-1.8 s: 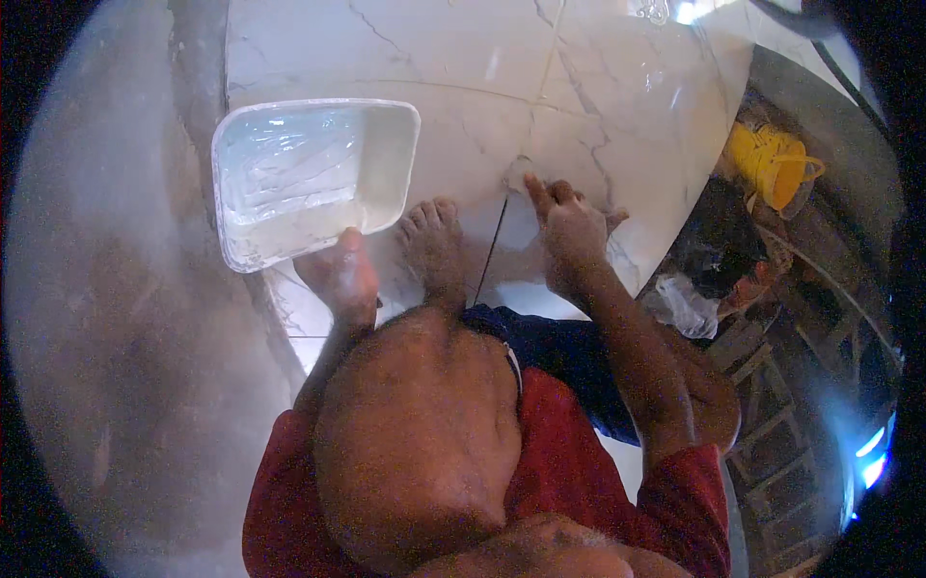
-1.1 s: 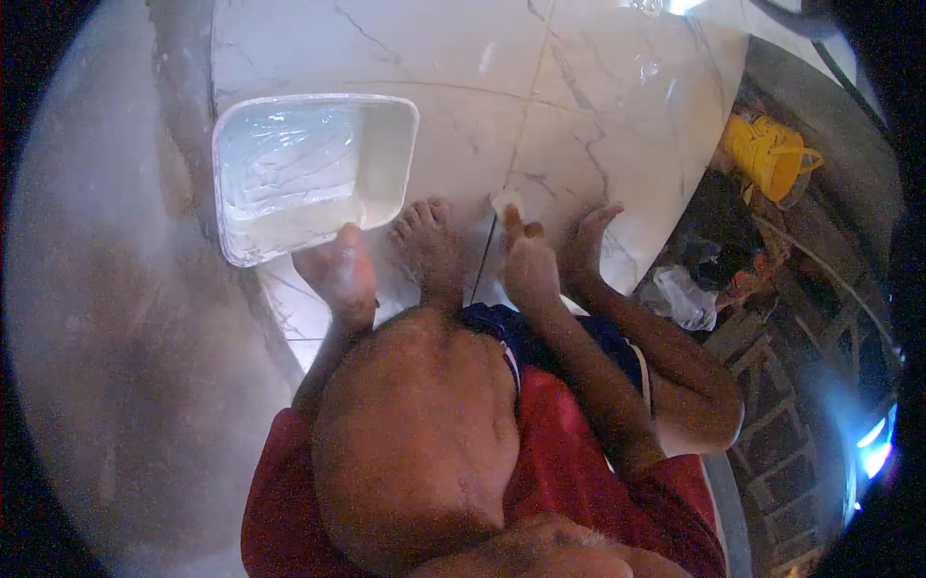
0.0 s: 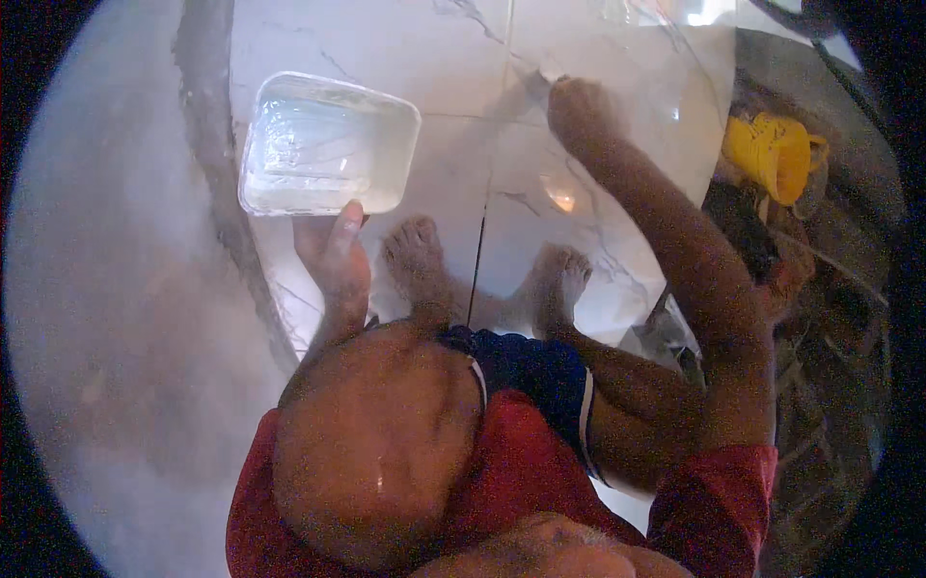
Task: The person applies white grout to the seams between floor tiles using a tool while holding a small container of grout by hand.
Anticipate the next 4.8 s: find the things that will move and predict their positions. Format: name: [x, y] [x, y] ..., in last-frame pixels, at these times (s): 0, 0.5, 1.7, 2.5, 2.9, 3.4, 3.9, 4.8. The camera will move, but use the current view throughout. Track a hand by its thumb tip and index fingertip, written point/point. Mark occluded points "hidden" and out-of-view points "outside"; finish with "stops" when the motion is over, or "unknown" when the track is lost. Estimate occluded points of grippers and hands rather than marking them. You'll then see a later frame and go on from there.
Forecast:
white plastic grout container: [328, 147] [291, 143] [439, 150] [503, 132] [499, 128] [477, 117] [443, 122] [449, 128]
putty knife with wooden handle: [550, 82] [563, 110] [598, 147] [532, 141] [531, 150] [537, 146] [533, 161] [547, 155]
left hand: [354, 210]/[307, 174] [318, 213]/[281, 176] [449, 198]/[422, 166] [516, 181]/[476, 143] [516, 183]/[479, 154] [494, 173]/[457, 135] [462, 173]/[421, 135] [472, 178]/[427, 142]
right hand: [553, 107]/[562, 106] [569, 127]/[572, 119] [605, 164]/[601, 145] [538, 151]/[542, 143] [540, 148]/[534, 150] [555, 141]/[542, 147] [544, 176]/[539, 160] [557, 168]/[550, 151]

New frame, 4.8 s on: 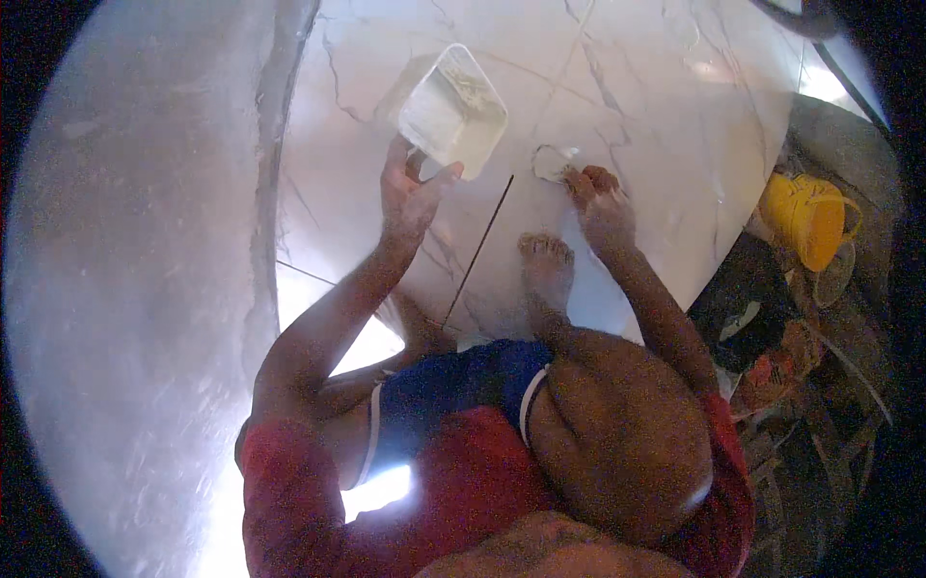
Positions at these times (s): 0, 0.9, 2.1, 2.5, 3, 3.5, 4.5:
white plastic grout container: [453, 113] [457, 107] [490, 116] [497, 120] [474, 102] [469, 99] [471, 116]
putty knife with wooden handle: [566, 173] [584, 132] [516, 143] [512, 158] [612, 132] [577, 146] [559, 189]
left hand: [463, 169]/[430, 125] [466, 165]/[431, 120] [484, 174]/[459, 131] [489, 175]/[466, 128] [478, 158]/[449, 111] [474, 158]/[442, 110] [470, 170]/[444, 125]
right hand: [573, 190]/[570, 170] [581, 152]/[588, 120] [529, 163]/[527, 142] [519, 175]/[524, 163] [602, 156]/[612, 126] [559, 174]/[582, 141] [566, 213]/[570, 185]

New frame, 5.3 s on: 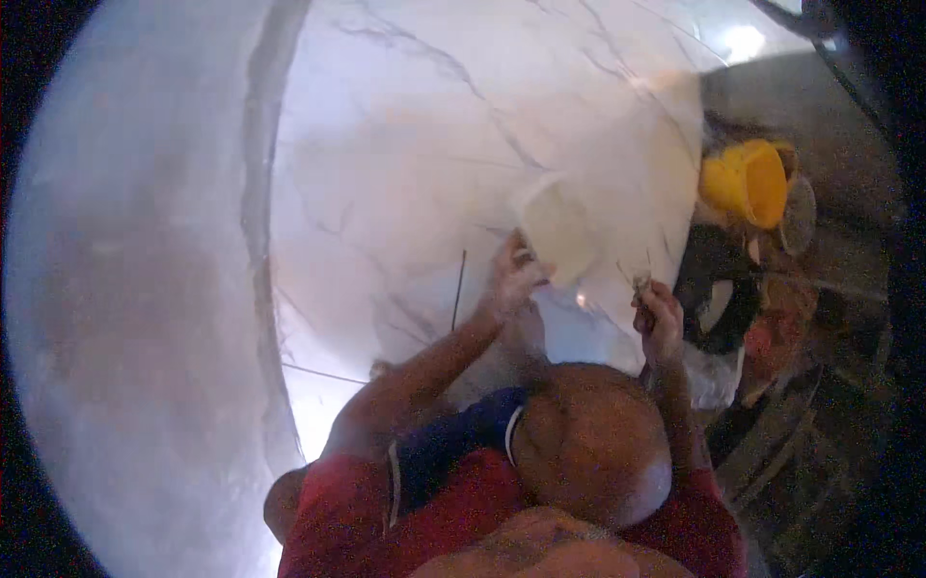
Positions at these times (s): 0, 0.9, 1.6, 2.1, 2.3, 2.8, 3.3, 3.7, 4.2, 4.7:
white plastic grout container: [556, 228] [542, 239] [642, 232] [681, 245] [684, 250] [677, 252] [677, 246] [677, 242] [685, 242] [675, 232]
putty knife with wooden handle: [641, 285] [730, 330] [717, 281] [701, 297] [709, 319] [678, 300] [695, 300] [692, 305] [707, 309] [683, 280]
left hand: [550, 265]/[533, 231] [535, 271]/[526, 238] [630, 265]/[617, 220] [670, 274]/[659, 236] [675, 280]/[663, 244] [666, 285]/[654, 250] [663, 278]/[653, 241] [661, 274]/[656, 239] [677, 279]/[665, 243] [663, 268]/[655, 232]
right hand: [647, 289]/[639, 283] [732, 338]/[724, 334] [706, 285]/[705, 275] [705, 305]/[700, 298] [713, 334]/[708, 326] [671, 321]/[687, 309] [693, 299]/[694, 302] [694, 309]/[691, 300] [709, 328]/[711, 319] [683, 298]/[688, 287]

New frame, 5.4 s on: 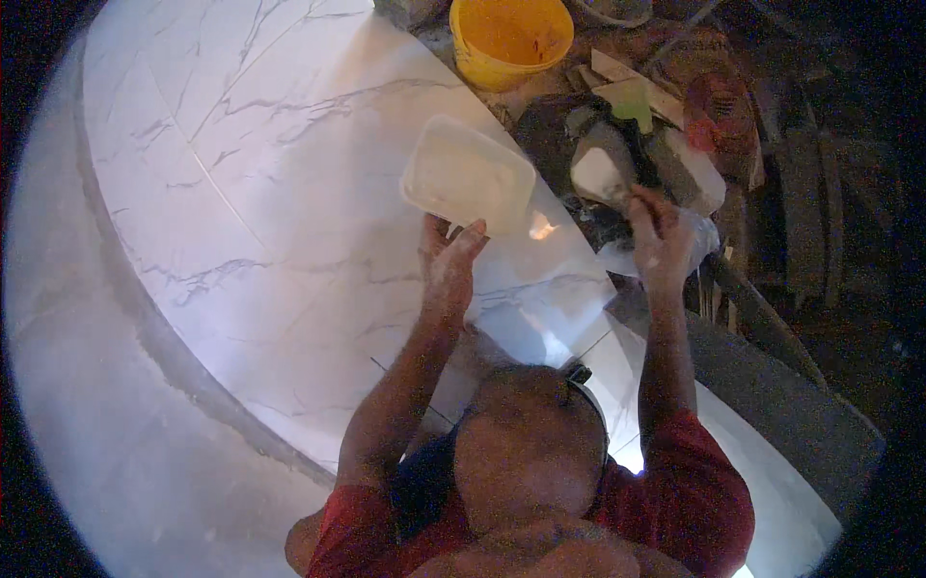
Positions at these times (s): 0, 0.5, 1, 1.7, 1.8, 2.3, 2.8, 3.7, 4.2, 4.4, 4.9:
white plastic grout container: [467, 176] [465, 180] [493, 170] [417, 148] [415, 140] [408, 120] [426, 96] [428, 87] [412, 97] [417, 101] [389, 122]
putty knife with wooden handle: [619, 194] [593, 182] [624, 184] [480, 164] [478, 157] [465, 141] [483, 117] [485, 112] [472, 122] [478, 119] [456, 136]
left hand: [481, 225]/[457, 196] [479, 229]/[456, 199] [507, 220]/[479, 188] [441, 190]/[413, 168] [438, 183]/[410, 160] [430, 163]/[404, 147] [446, 137]/[425, 124] [450, 129]/[427, 115] [444, 136]/[418, 123] [448, 138]/[420, 123] [433, 166]/[398, 144]
right hand: [624, 205]/[626, 191] [590, 182]/[590, 178] [645, 196]/[637, 184] [521, 124]/[531, 124] [518, 52]/[528, 52] [491, 51]/[497, 54] [474, 32]/[487, 42] [489, 43]/[499, 49] [486, 25]/[496, 34] [451, 54]/[470, 70] [429, 117]/[445, 112]

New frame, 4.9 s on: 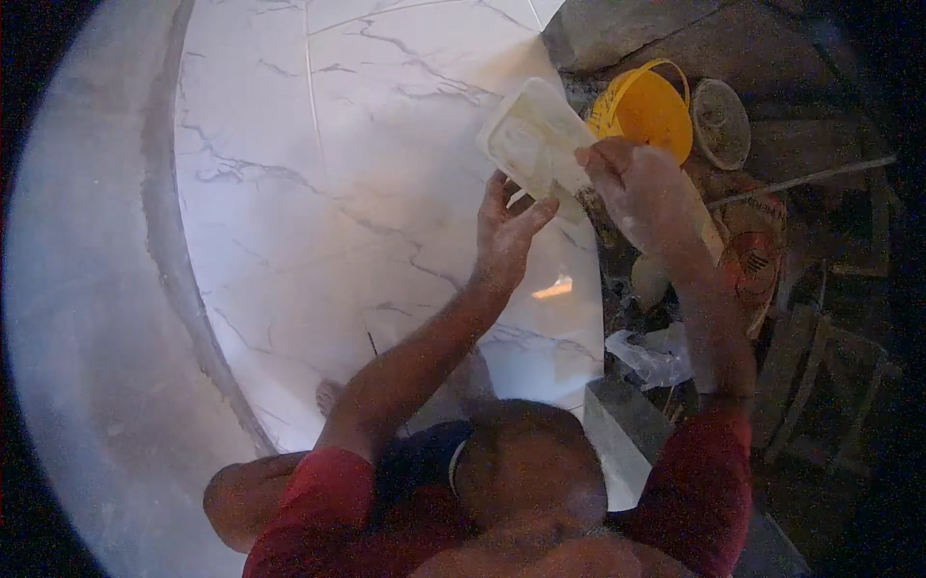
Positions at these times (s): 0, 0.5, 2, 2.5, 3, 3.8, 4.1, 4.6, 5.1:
white plastic grout container: [538, 142] [510, 157] [500, 189] [495, 195] [494, 197] [514, 154] [556, 135] [584, 142] [562, 148]
putty knife with wooden handle: [586, 191] [560, 197] [543, 210] [539, 195] [538, 216] [559, 188] [599, 189] [626, 196] [602, 188]
left hand: [557, 204]/[528, 162] [525, 213]/[495, 176] [511, 243]/[484, 205] [508, 246]/[482, 206] [503, 244]/[481, 208] [519, 198]/[498, 168] [566, 189]/[541, 157] [601, 192]/[574, 156] [580, 202]/[553, 165]
right hand: [588, 166]/[595, 167] [565, 221]/[588, 204] [557, 226]/[558, 211] [559, 232]/[548, 203] [555, 237]/[551, 217] [638, 116]/[627, 120] [643, 105]/[631, 114] [614, 144]/[620, 162] [597, 157]/[593, 140]

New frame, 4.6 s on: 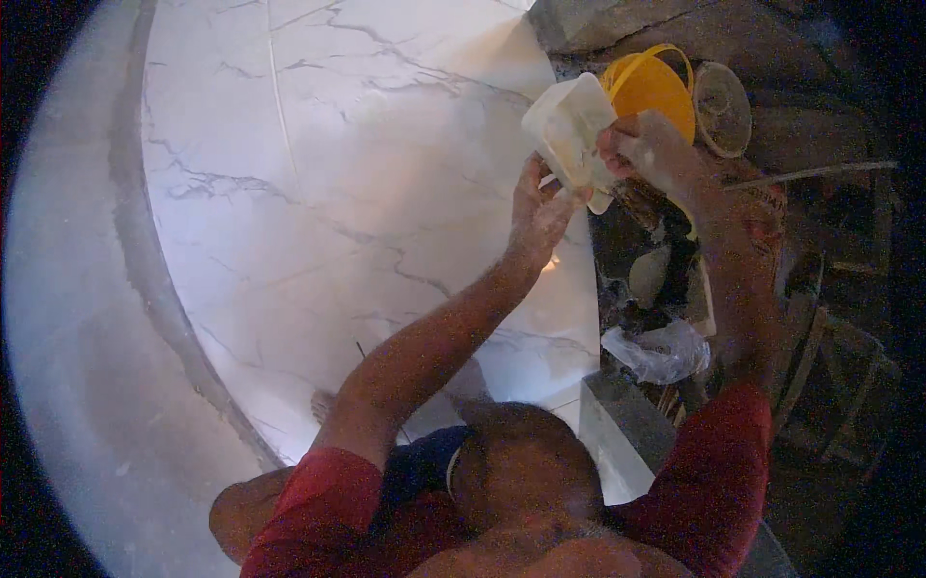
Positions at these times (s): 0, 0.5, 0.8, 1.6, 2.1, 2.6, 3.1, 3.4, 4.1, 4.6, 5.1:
white plastic grout container: [572, 136] [548, 144] [540, 155] [493, 192] [482, 203] [471, 205] [461, 209] [449, 211] stops
putty knife with wooden handle: [619, 194] [593, 187] [585, 188] [543, 198] [534, 203] [501, 214] [496, 259] [489, 252] [490, 235] [484, 233] [461, 254]
left hand: [592, 191]/[561, 150] [569, 205]/[539, 163] [558, 219]/[526, 174] [509, 251]/[480, 206] [495, 258]/[468, 213] [479, 259]/[458, 214] [465, 261]/[447, 217] [451, 263]/[439, 221] [446, 262]/[431, 222] stops
right hand: [605, 138]/[611, 156] [588, 156]/[583, 136] [586, 184]/[590, 169] [560, 224]/[550, 197] [552, 238]/[542, 211] [529, 247]/[507, 224] [515, 274]/[499, 259] [511, 273]/[494, 258] [516, 260]/[496, 246] [499, 254]/[491, 236] [479, 264]/[478, 248]

